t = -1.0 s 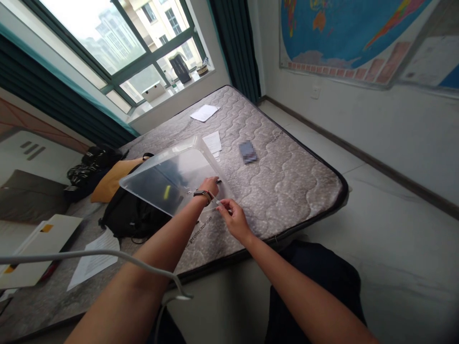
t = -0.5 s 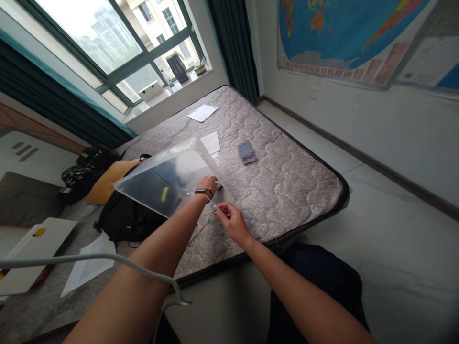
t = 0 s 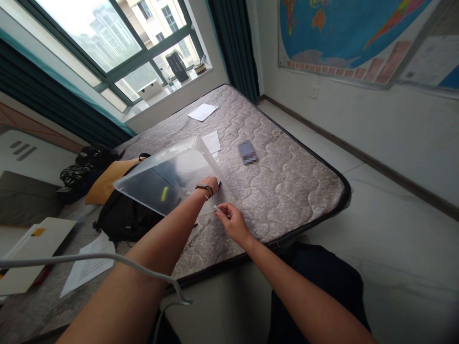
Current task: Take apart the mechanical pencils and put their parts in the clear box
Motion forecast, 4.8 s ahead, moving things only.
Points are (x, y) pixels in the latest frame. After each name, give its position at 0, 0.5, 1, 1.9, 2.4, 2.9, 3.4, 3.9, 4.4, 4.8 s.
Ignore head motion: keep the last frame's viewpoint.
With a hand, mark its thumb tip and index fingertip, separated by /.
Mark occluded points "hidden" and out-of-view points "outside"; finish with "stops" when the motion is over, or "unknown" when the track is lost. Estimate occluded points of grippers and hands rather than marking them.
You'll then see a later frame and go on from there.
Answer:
right hand: (218, 212)/(217, 210) (218, 211)/(217, 210) (215, 216)/(215, 215) (214, 217)/(214, 215) (214, 218)/(213, 216) (213, 219)/(213, 217) (213, 218)/(212, 217) (213, 219)/(212, 216) stops

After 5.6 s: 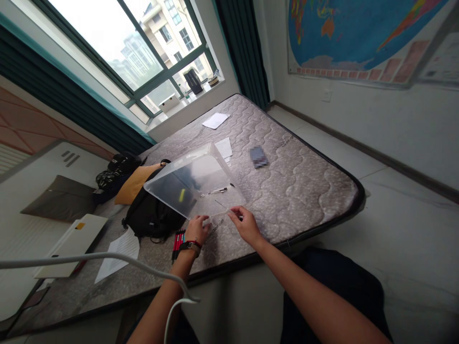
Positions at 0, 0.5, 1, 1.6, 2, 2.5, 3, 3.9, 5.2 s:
white and black mechanical pencil body: (233, 213) (233, 215) (228, 222) (229, 223) (227, 222) (226, 223) (225, 224) stops
black pencil grip sleeve: (207, 225) (200, 221) (199, 215) (202, 215) (211, 216) (214, 219) stops
left hand: (210, 224)/(210, 219) (204, 223)/(204, 221) (199, 217)/(200, 214) (199, 214)/(203, 213) (207, 219)/(212, 214) (210, 219)/(205, 212) (211, 222)/(208, 216) stops
right hand: (230, 214)/(230, 212) (228, 217)/(228, 215) (223, 223)/(222, 221) (223, 224)/(222, 222) (223, 224)/(222, 222) (221, 224)/(220, 221) (222, 222)/(223, 225) (221, 225)/(223, 227) (222, 221)/(221, 229)

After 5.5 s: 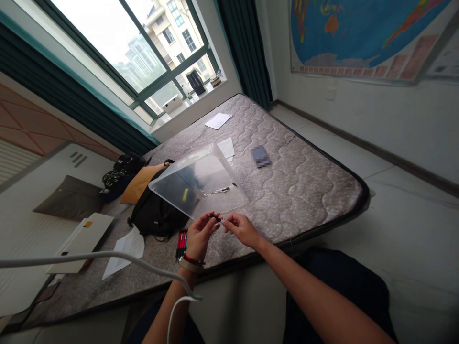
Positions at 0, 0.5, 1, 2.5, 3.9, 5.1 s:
right hand: (223, 223)/(225, 227) (222, 225)/(224, 221) (224, 221)/(223, 233) (221, 226)/(223, 237) stops

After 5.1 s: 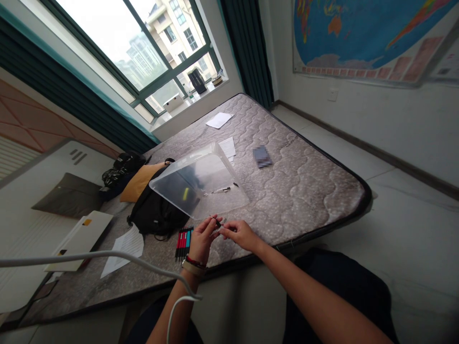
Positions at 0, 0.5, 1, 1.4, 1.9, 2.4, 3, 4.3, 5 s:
white and black mechanical pencil body: (227, 228) (228, 226) (234, 217) (235, 217) (235, 217) (234, 217) (234, 218) (237, 223) (237, 223)
black pencil grip sleeve: (218, 224) (219, 223) (228, 212) stops
left hand: (216, 220)/(217, 216) (218, 220)/(220, 214) (224, 210)/(224, 203) (225, 199)/(227, 193) (225, 194)/(227, 195) (220, 198)/(224, 197) (215, 200)/(218, 198) (218, 206)/(218, 205) (221, 203)/(221, 200)
right hand: (220, 230)/(222, 237) (222, 228)/(222, 228) (229, 216)/(230, 219) stops

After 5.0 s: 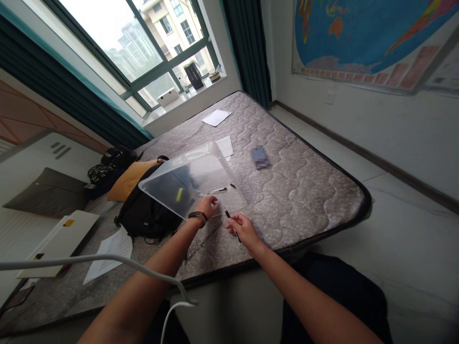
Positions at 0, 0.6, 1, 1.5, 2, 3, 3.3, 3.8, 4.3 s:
white and black mechanical pencil body: (234, 227) (234, 228) (234, 226) (232, 220) (223, 235) outside outside outside outside
black pencil grip sleeve: (228, 215) (228, 214) (228, 215) (224, 215) (214, 232) outside outside outside outside
small metal pencil tip: hidden hidden (220, 203) (216, 209) (207, 231) (198, 340) outside outside outside
left hand: (217, 205)/(217, 202) (219, 202)/(221, 200) (221, 201)/(223, 202) (214, 210)/(215, 209) (207, 233)/(207, 231) outside/(205, 333) outside outside outside
right hand: (229, 219)/(230, 222) (229, 219)/(230, 221) (228, 219)/(231, 221) (227, 220)/(227, 221) (218, 238)/(216, 234) outside/(226, 335) outside outside outside

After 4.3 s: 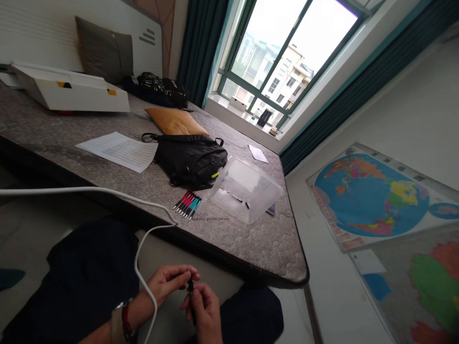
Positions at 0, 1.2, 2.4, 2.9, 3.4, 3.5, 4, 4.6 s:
white and black mechanical pencil body: (192, 305) (197, 294) (203, 286) (222, 263) (240, 245) (239, 235) (221, 220) (202, 214)
black pencil grip sleeve: (190, 286) (195, 280) (204, 280) (223, 249) (238, 233) (236, 225) (220, 213) (205, 206)
small metal pencil tip: (190, 277) (194, 271) hidden (223, 241) (236, 223) (234, 216) (219, 207) (208, 198)
left hand: (193, 274)/(197, 273) (197, 268)/(202, 273) (209, 268)/(213, 267) (226, 238)/(231, 244) (236, 222)/(238, 225) (235, 215)/(237, 221) (220, 204)/(223, 209) (211, 201)/(213, 204)
right hand: (194, 292)/(189, 294) (204, 292)/(190, 304) unknown

